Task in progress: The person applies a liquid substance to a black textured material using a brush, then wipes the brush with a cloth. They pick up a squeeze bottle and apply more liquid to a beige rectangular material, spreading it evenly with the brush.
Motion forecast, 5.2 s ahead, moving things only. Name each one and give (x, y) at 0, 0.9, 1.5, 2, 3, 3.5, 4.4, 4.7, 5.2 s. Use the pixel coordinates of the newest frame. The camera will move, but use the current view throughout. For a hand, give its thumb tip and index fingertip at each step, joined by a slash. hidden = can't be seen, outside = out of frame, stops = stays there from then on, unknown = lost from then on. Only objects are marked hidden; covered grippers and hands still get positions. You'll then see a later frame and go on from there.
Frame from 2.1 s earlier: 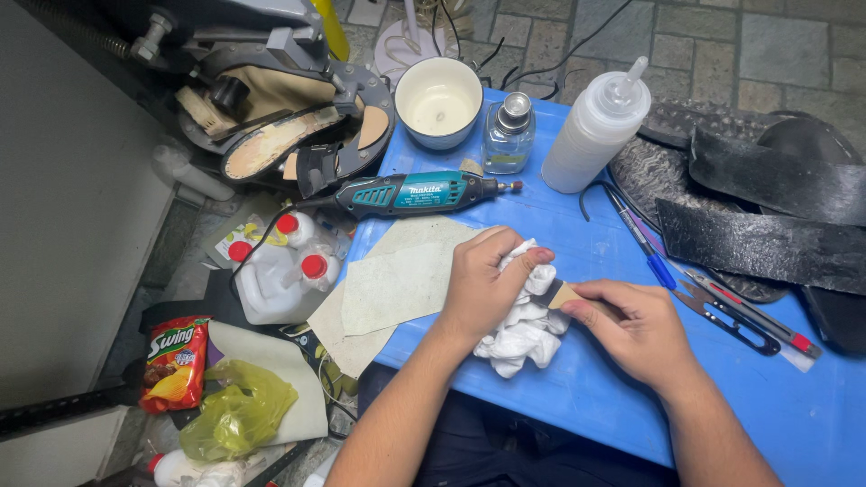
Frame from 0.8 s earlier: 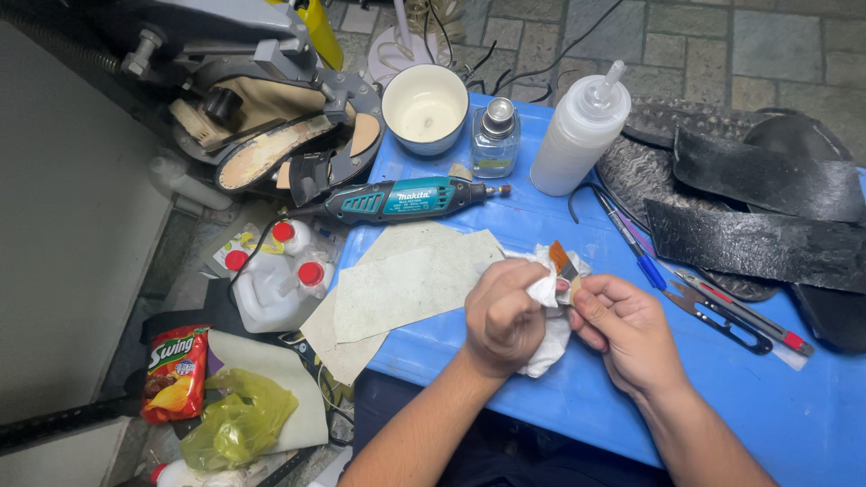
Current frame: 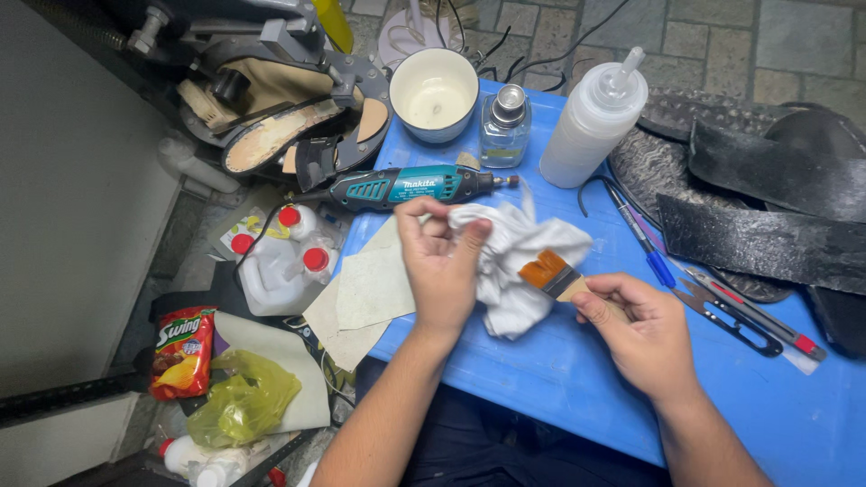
wooden-handled brush with orange bristles: (575, 289) (567, 290) (555, 291) (560, 290) (556, 309) (579, 277) (570, 267) (582, 291) (615, 269)
crumpled white cloth: (517, 264) (206, 307) (248, 356) stops
beige rectangular strip: (388, 281) (388, 281) (388, 281) (388, 281) (388, 281) (388, 281) (433, 267) (453, 285) (516, 298)
beige rectangular strip: (349, 337) (349, 337) (349, 337) (349, 337) (349, 337) (349, 337) (337, 311) (380, 289) (425, 306)
left hand: (482, 224)/(445, 212) (202, 262)/(151, 259) (573, 281)/(578, 229) (568, 274)/(563, 221) (523, 225)/(570, 202) (554, 317)/(533, 228) (456, 289)/(425, 235) (474, 335)/(459, 252) (523, 355)/(508, 270)
right hand: (581, 302)/(578, 288) (571, 300)/(570, 286) (568, 310)/(560, 296) (564, 303)/(555, 296) (548, 318)/(552, 304) (577, 278)/(586, 268) (579, 290)/(591, 271) (602, 278)/(615, 266) (606, 267)/(619, 259)

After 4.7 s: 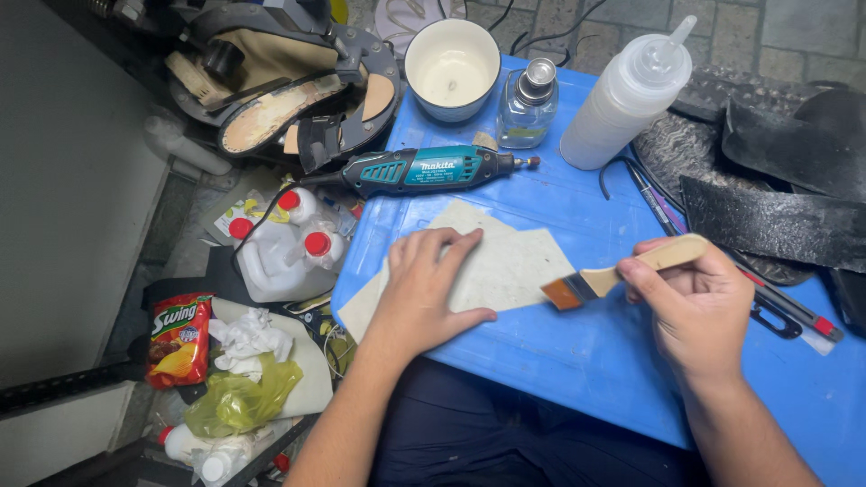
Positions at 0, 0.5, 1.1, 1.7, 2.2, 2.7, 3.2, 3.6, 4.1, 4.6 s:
wooden-handled brush with orange bristles: (609, 277) (647, 255) (632, 362) (557, 304) (710, 324) (771, 344) (705, 289) (687, 277) (694, 276) (748, 290)
beige rectangular strip: (480, 275) (545, 292) (547, 294) (527, 294) (589, 327) (643, 291) (584, 255) (566, 255) (569, 253) (602, 296)
beige rectangular strip: (395, 277) (440, 296) (444, 288) (437, 286) (467, 278) (400, 257) (399, 267) stops
left hand: (492, 323)/(477, 236) (543, 343)/(529, 255) (518, 289)/(526, 260) (504, 270)/(496, 245) (541, 276)/(539, 258) (464, 310)/(462, 280) (587, 441)/(533, 337) outside/(622, 367) (639, 480)/(633, 391) (622, 421)/(621, 401)
right hand: (631, 264)/(646, 251) (636, 252)/(652, 244) (625, 370)/(614, 342) (578, 355)/(562, 333) (658, 316)/(679, 311) (733, 319)/(757, 337) (666, 273)/(693, 283) (644, 264)/(664, 263) (651, 263)/(680, 269) (693, 280)/(732, 291)

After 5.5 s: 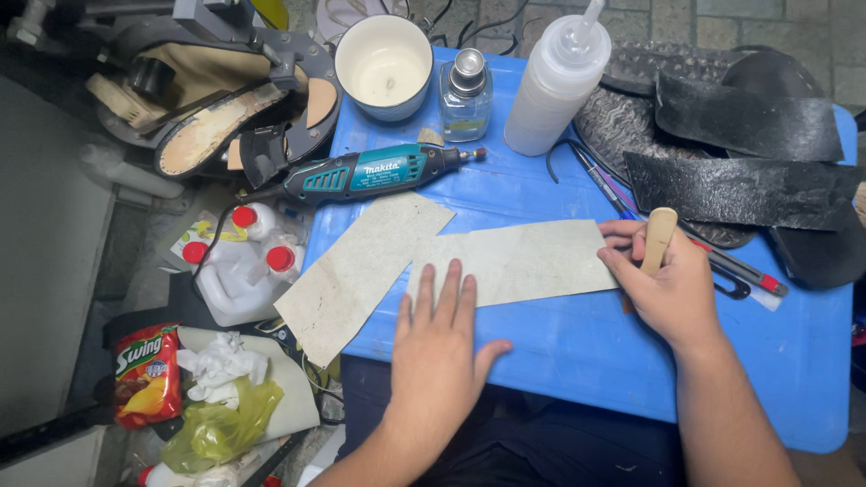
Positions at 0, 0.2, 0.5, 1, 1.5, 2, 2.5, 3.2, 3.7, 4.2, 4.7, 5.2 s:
wooden-handled brush with orange bristles: (652, 257) (651, 254) (534, 250) (636, 214) (576, 241) (616, 242) (634, 232) (572, 239) (571, 248) (579, 252) (577, 241) (613, 223)
translucent squeeze bottle: (556, 84) (556, 84) (556, 84) (556, 84) (594, 81) (628, 170) (607, 180) (551, 191) (547, 199) (553, 200) (549, 193) (588, 171)
beige rectangular strip: (514, 262) (489, 285) (485, 284) (477, 280) (502, 315) (502, 315) (502, 315) (466, 310) (466, 306) (479, 295) (487, 293) (497, 287)
left hand: (510, 346)/(472, 288) (479, 315)/(471, 288) (500, 329)/(488, 290) (487, 335)/(471, 300) (632, 120)/outside (541, 259)/(513, 224) (461, 279)/(456, 262) (481, 354)/(452, 336) (483, 352)/(458, 327) (481, 343)/(469, 320) stops
right hand: (611, 257)/(640, 259) (624, 257)/(648, 239) (539, 256)/(549, 232) (627, 192)/(632, 196) (603, 182)/(552, 199) (658, 184)/(595, 176) (572, 225)/(582, 200) (504, 240)/(527, 195) (503, 255)/(523, 206) (508, 259)/(528, 214) (508, 244)/(528, 202) (540, 216)/(565, 178)

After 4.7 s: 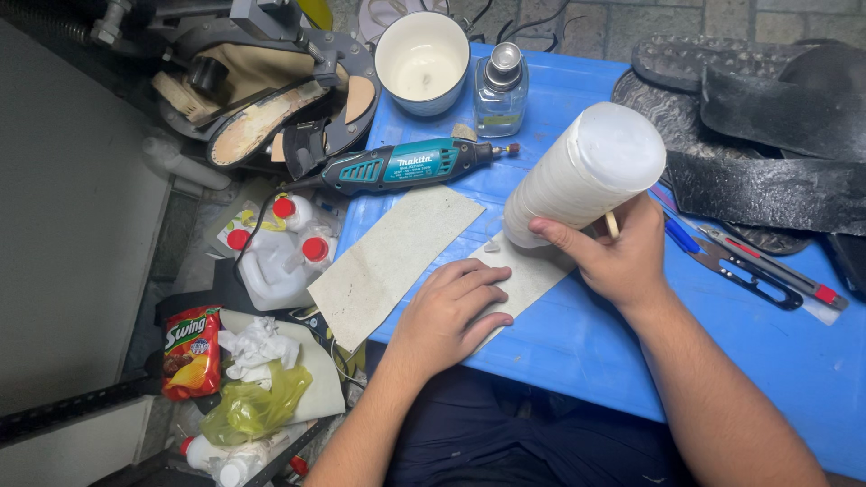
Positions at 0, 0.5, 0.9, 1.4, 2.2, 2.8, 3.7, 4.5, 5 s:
wooden-handled brush with orange bristles: (612, 225) (651, 206) (693, 199) (710, 213) (735, 203) (666, 223) (646, 232) (700, 192) (656, 219)
translucent squeeze bottle: (583, 176) (627, 152) (669, 144) (673, 165) (702, 149) (648, 162) (647, 160) (599, 66) (588, 70)
beige rectangular strip: (514, 275) (524, 269) (532, 264) (523, 262) (523, 263) (527, 276) stops
left hand: (509, 325)/(499, 303) (509, 325)/(499, 303) (510, 324)/(499, 302) (509, 324)/(499, 303) (510, 324)/(498, 298) (506, 246)/(497, 231) (599, 250)/(526, 133) (617, 84)/outside (609, 119)/(566, 14)
right hand: (538, 227)/(560, 184) (572, 198)/(601, 160) (606, 186)/(642, 154) (615, 211)/(645, 165) (639, 192)/(684, 153) (626, 182)/(624, 178) (700, 153)/(625, 154) (749, 149)/(713, 149) (636, 213)/(658, 202)

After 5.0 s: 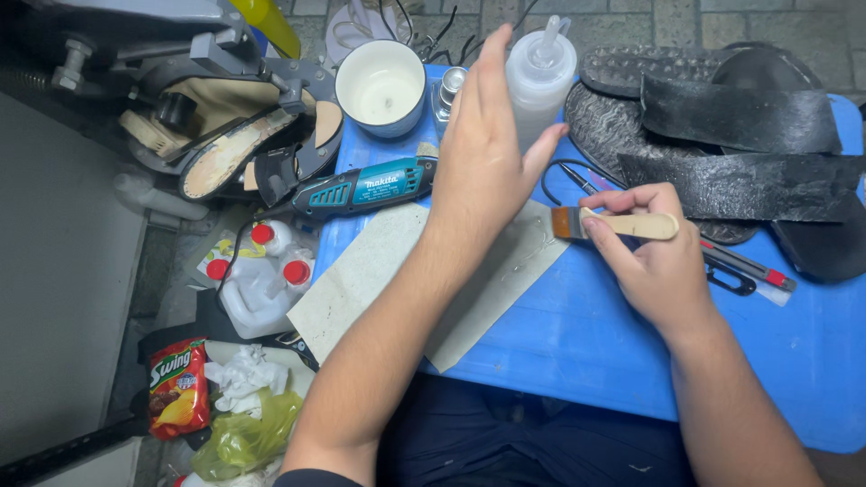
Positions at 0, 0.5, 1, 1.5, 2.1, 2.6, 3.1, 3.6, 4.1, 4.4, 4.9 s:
wooden-handled brush with orange bristles: (609, 225) (517, 302) (582, 240) (626, 224) (597, 230) (539, 217) (526, 236) (580, 178) (616, 202) (639, 213) (540, 292)
left hand: (554, 136)/(502, 45) (500, 322)/(487, 297) (497, 330)/(482, 303) (496, 329)/(481, 304) (489, 331)/(481, 301) (485, 337)/(472, 303) stops
right hand: (590, 220)/(609, 208) (525, 315)/(514, 281) (577, 250)/(576, 231) (613, 227)/(619, 213) (580, 239)/(584, 225) (534, 221)/(534, 209) (526, 240)/(528, 228) (563, 189)/(569, 179) (612, 205)/(616, 192) (630, 216)/(637, 202) (542, 302)/(541, 284)

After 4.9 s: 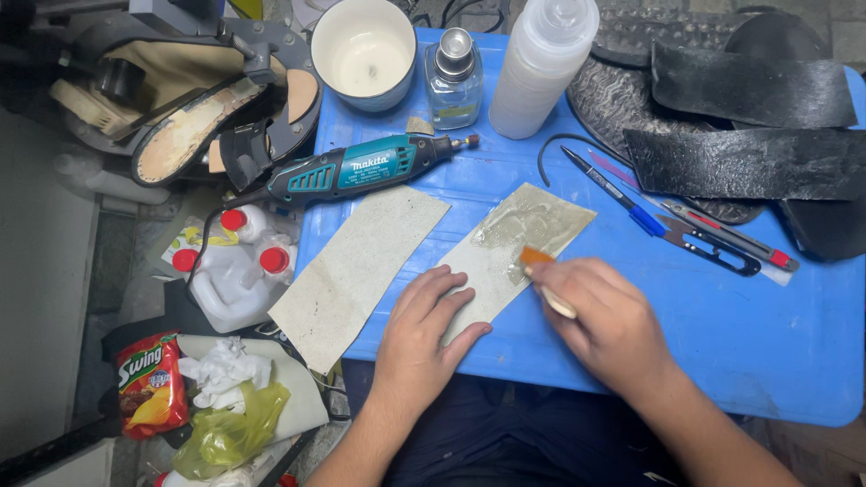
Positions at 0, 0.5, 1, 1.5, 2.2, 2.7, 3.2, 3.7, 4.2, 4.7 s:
wooden-handled brush with orange bristles: (547, 284) (562, 282) (494, 292) (473, 247) (489, 263) (505, 274) (505, 291) (595, 195) (556, 168) (554, 171)
left hand: (487, 331)/(467, 295) (487, 331)/(467, 295) (466, 337)/(463, 301) (466, 339)/(454, 305) stops
right hand: (549, 294)/(548, 275) (562, 294)/(562, 274) (497, 294)/(493, 274) (470, 257)/(470, 240) (494, 269)/(492, 249) (509, 283)/(508, 265) (513, 303)/(506, 278) (577, 199)/(581, 182) (556, 171)/(560, 154) (559, 176)/(561, 158)

